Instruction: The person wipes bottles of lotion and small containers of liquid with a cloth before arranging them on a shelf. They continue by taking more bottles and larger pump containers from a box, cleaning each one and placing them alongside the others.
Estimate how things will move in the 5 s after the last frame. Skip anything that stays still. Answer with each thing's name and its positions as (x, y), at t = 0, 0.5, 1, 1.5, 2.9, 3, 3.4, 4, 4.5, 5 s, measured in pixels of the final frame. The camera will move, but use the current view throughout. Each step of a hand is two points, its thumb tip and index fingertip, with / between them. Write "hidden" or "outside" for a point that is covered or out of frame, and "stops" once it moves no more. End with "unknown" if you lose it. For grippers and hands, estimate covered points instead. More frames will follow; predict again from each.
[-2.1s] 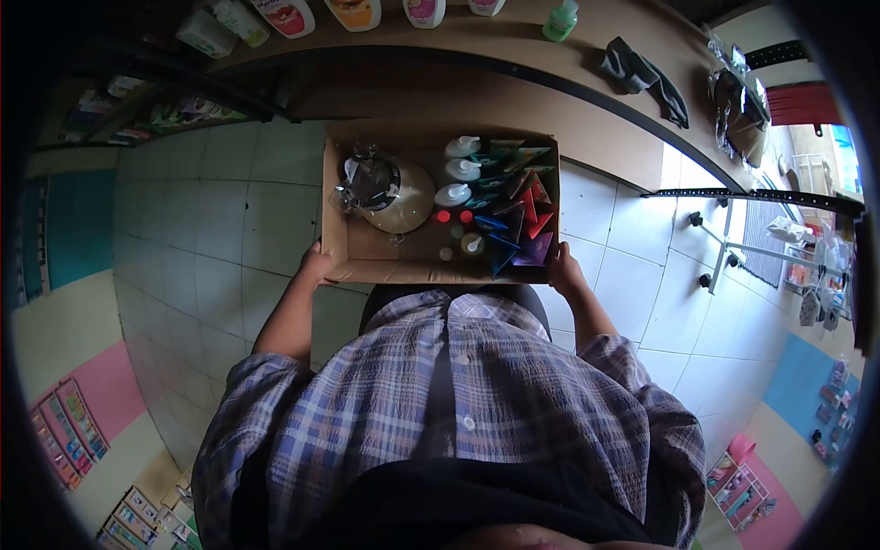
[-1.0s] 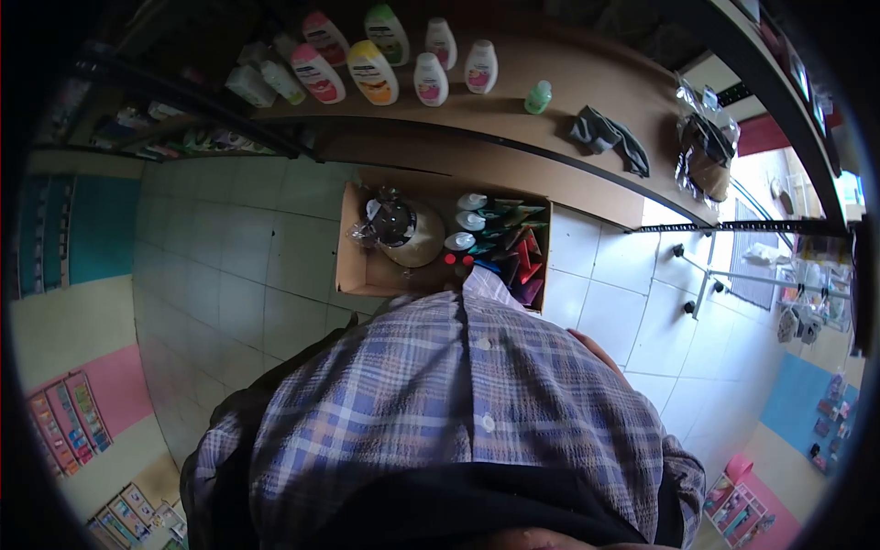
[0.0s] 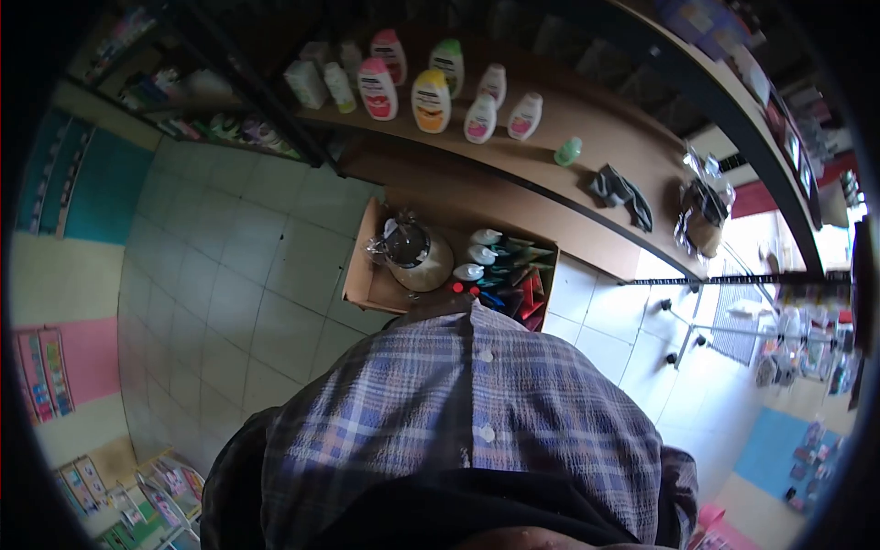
gray cloth: (622, 194) (622, 194) (622, 194) (622, 194) (622, 194) (622, 194) (627, 198) (789, 315) (677, 312) (662, 290)
small green bottle: hidden hidden hidden hidden (510, 274) (527, 270) (465, 245) (408, 263) (414, 263) (420, 256)
small pale yellow bottle: hidden hidden hidden hidden (496, 310) (524, 310) (479, 294) (426, 300) (433, 297) (439, 294)
left hand: (368, 365)/(358, 367) (419, 272)/(410, 273) (476, 267)/(476, 265) (460, 322)/(464, 313) (486, 312)/(501, 301) (513, 316)/(526, 302) (473, 292)/(479, 283) (417, 299)/(421, 288) (424, 284)/(426, 283) (428, 283)/(428, 283)
right hand: (548, 356)/(549, 357) (572, 274)/(579, 271) (536, 233)/(541, 234) (460, 323)/(458, 312) (518, 280)/(523, 251) (547, 262)/(548, 229) (604, 197)/(623, 182) (806, 340)/(804, 318) (702, 308)/(701, 298) (685, 317)/(693, 320)

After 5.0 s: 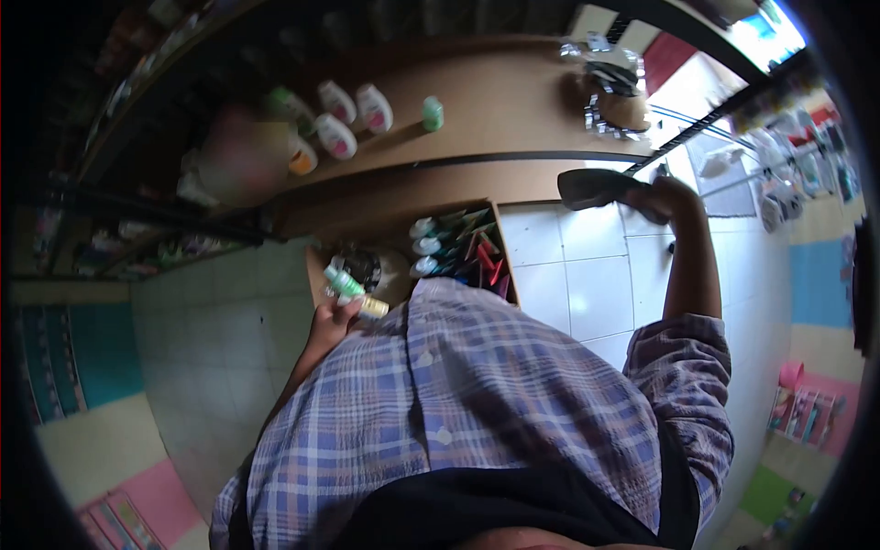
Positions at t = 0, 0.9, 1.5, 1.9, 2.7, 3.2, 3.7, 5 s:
gray cloth: (605, 188) (348, 274) (312, 310) hidden hidden hidden hidden hidden
small green bottle: (344, 282) (294, 383) (293, 413) (255, 322) (473, 139) (472, 119) (451, 112) (444, 108)
small pale yellow bottle: (369, 307) (336, 385) (334, 408) (315, 340) (409, 132) (412, 136) (431, 134) (437, 136)
left hand: (354, 302)/(361, 301) (320, 382)/(332, 386) (319, 411)/(331, 408) (302, 341)/(306, 330) (414, 133)/(398, 114) (422, 145)/(408, 121) (432, 152)/(420, 128) (418, 109)/(428, 100)
right hand: (638, 202)/(651, 200) (327, 273)/(336, 270) (323, 309)/(317, 293) (304, 306)/(301, 301) (467, 157)/(475, 141) (474, 133)/(482, 108) (460, 129)/(462, 105) (455, 124)/(451, 101)

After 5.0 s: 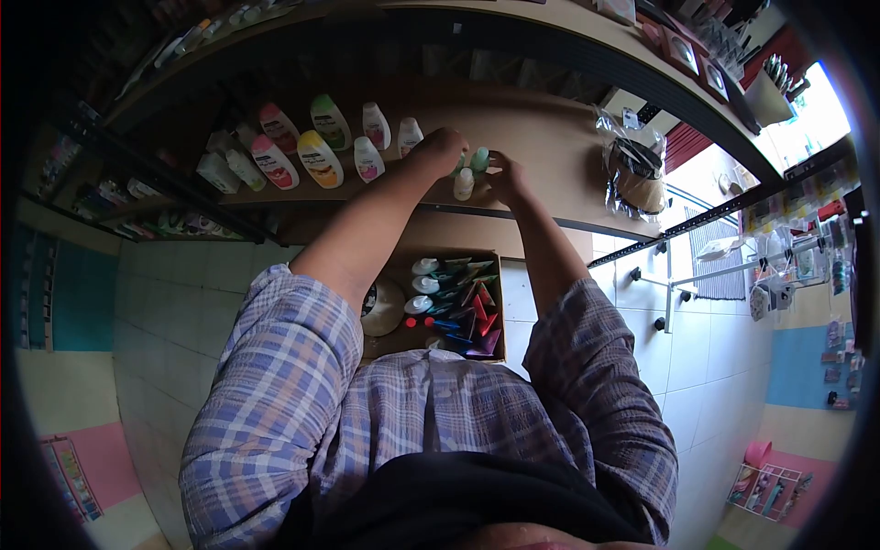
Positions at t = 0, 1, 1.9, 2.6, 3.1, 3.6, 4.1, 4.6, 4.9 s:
small pale yellow bottle: (463, 184) (481, 185) (496, 172) stops
red liquid bottle: (411, 323) (411, 323) (411, 323) (411, 323) (411, 323) (406, 313) (399, 301) (390, 283) (392, 276)
red liquid bottle: (429, 322) (429, 322) (429, 322) (429, 322) (429, 322) (429, 322) (432, 313) (437, 297) (453, 306)
left hand: (453, 153)/(464, 147) (445, 185)/(450, 171) (459, 175)/(451, 154) (462, 180)/(452, 159) (419, 242)/(406, 240) (415, 315)/(413, 313) (404, 326)/(403, 320) (363, 260)/(369, 259) (377, 230)/(404, 232)
right hand: (484, 176)/(485, 153) (468, 196)/(485, 180) (480, 172)/(483, 141) (473, 176)/(474, 153) (480, 226)/(493, 209) (422, 337)/(418, 327) (422, 332)/(420, 327) (444, 285)/(450, 276) (486, 249)/(456, 268)

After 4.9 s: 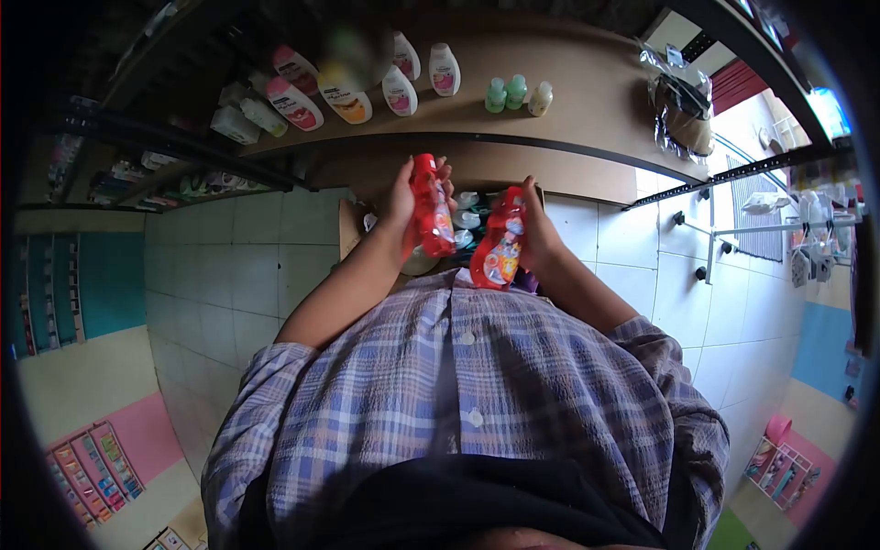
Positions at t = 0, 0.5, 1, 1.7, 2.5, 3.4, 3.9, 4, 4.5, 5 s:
red liquid bottle: (432, 209) (444, 249) (379, 260) (445, 232) (578, 151) (590, 106) (590, 105) (591, 104) (587, 103) (586, 98)
red liquid bottle: (500, 241) (495, 257) (468, 249) (490, 245) (612, 230) (642, 193) (617, 114) stops
left hand: (413, 160)/(444, 161) (435, 192)/(462, 199) (362, 195)/(397, 198) (422, 189)/(444, 197) (575, 167)/(569, 148) (597, 107)/(585, 77) (583, 102)/(580, 91) (582, 104)/(579, 90) (582, 118)/(577, 89) (499, 193)/(493, 185)
right hand: (535, 178)/(502, 198) (526, 228)/(491, 229) (493, 209)/(448, 223) (472, 255)/(473, 215) (592, 229)/(611, 210) (633, 204)/(652, 177) (605, 125)/(615, 100) (604, 128)/(610, 103) (601, 125)/(605, 103) (606, 131)/(611, 108)

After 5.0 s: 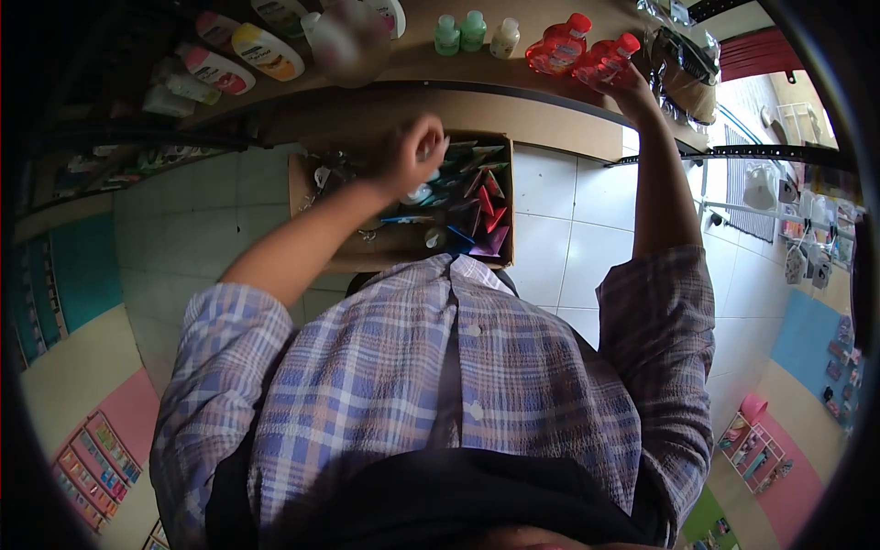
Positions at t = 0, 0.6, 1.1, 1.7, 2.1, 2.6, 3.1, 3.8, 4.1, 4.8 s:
yellow pump bottle: (436, 238) (432, 241) (430, 244) (653, 175) (698, 88) (670, 72) (648, 71) (652, 57) stops
left hand: (447, 151)/(439, 141) (442, 236)/(439, 241) (431, 242)/(426, 244) (669, 160)/(677, 146) (722, 81)/(715, 43) (689, 70)/(698, 56) (673, 57)/(682, 49) (430, 165)/(432, 140) (153, 132)/(135, 126) (154, 125)/(137, 121)
right hand: (590, 81)/(598, 55) (593, 86)/(620, 64) (604, 84)/(618, 61) (625, 208)/(650, 147) (666, 103)/(702, 80) (642, 75)/(683, 76) (650, 85)/(665, 56) (684, 89)/(705, 84) (513, 95)/(526, 113) (176, 210)/(171, 196)

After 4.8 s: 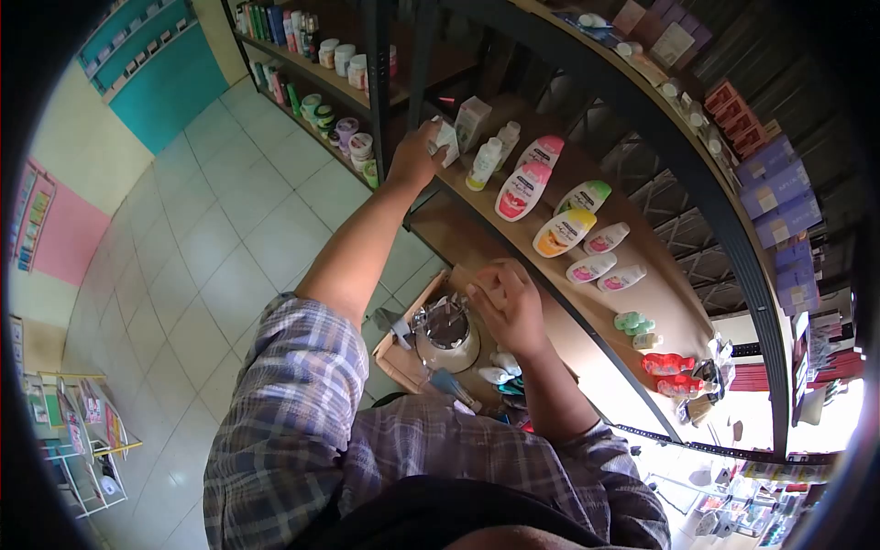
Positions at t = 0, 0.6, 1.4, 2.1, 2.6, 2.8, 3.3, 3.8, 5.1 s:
small white carton: (443, 142) (446, 223) (502, 284) (462, 233) (449, 140) (451, 138) (445, 146) (442, 252) (435, 216)
left hand: (445, 150)/(440, 124) (453, 230)/(446, 196) (508, 314)/(511, 260) (469, 256)/(443, 204) (448, 163)/(433, 133) (449, 162)/(434, 134) (449, 170)/(430, 144) (436, 270)/(425, 244) (372, 313)/(345, 296)
right hand: (475, 290)/(484, 277) (432, 276)/(467, 236) (489, 314)/(504, 288) (470, 299)/(494, 265) (491, 320)/(499, 305) (503, 335)/(510, 322) (498, 360)/(504, 348) (430, 268)/(447, 237) (429, 219)/(444, 205)

